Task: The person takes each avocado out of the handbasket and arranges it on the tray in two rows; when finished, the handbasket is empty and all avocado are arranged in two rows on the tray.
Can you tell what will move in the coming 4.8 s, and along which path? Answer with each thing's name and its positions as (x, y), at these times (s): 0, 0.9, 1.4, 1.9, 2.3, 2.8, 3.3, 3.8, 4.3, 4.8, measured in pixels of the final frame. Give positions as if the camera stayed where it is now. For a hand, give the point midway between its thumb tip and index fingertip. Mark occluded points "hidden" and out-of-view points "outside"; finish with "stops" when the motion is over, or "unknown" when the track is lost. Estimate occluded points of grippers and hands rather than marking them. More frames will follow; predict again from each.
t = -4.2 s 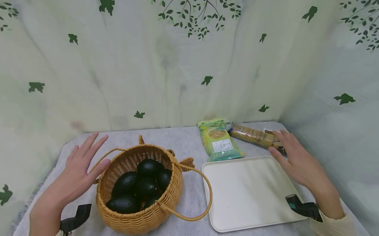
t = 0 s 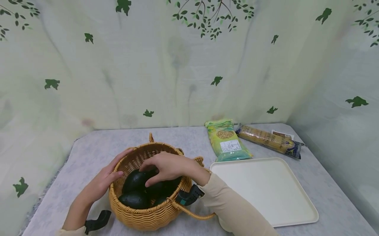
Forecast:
right hand: (138, 178) (131, 175) (133, 173) (140, 180) (143, 184) (141, 183) (141, 181) (145, 187) (145, 188) (139, 179)

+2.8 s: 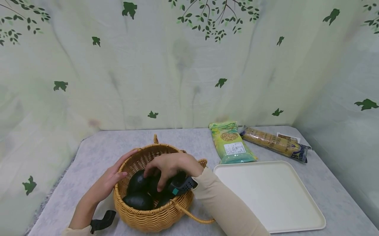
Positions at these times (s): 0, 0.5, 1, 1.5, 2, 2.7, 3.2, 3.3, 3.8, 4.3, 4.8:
right hand: (145, 183) (145, 182) (148, 188) (148, 189) (143, 180) (143, 184) (142, 183) (142, 183) (142, 178) (146, 177) (154, 176)

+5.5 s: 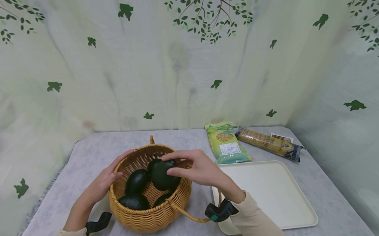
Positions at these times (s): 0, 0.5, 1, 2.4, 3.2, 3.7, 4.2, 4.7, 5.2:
dark green avocado: (165, 175) (172, 173) (182, 167) (215, 159) (222, 166) (223, 172) stops
right hand: (160, 166) (169, 165) (182, 160) (210, 148) (213, 155) (211, 161) (211, 163) (212, 164) (212, 169)

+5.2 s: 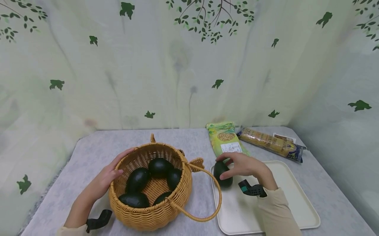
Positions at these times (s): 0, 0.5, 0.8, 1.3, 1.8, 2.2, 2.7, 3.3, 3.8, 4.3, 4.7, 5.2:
right hand: (213, 169) (212, 169) (213, 168) (211, 170) (211, 162) (206, 151) (188, 149) (164, 155) (155, 155) (147, 156) (142, 159) (135, 165)

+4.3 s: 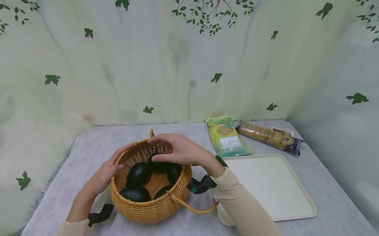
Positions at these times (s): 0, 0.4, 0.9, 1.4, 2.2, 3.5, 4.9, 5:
dark green avocado: (138, 175) (138, 175) (138, 175) (138, 175) (138, 175) (137, 177) (137, 183) (137, 183)
right hand: (145, 152) (141, 155) (134, 161) (131, 161) (133, 165) (132, 174) (133, 178) (133, 178)

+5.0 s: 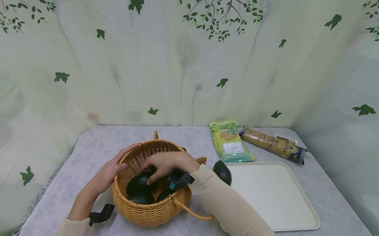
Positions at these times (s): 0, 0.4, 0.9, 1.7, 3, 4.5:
dark green avocado: (140, 184) (141, 182) (147, 182) (152, 183) (152, 181) (145, 177)
right hand: (137, 179) (137, 179) (138, 178) (143, 181) (144, 181) (137, 178)

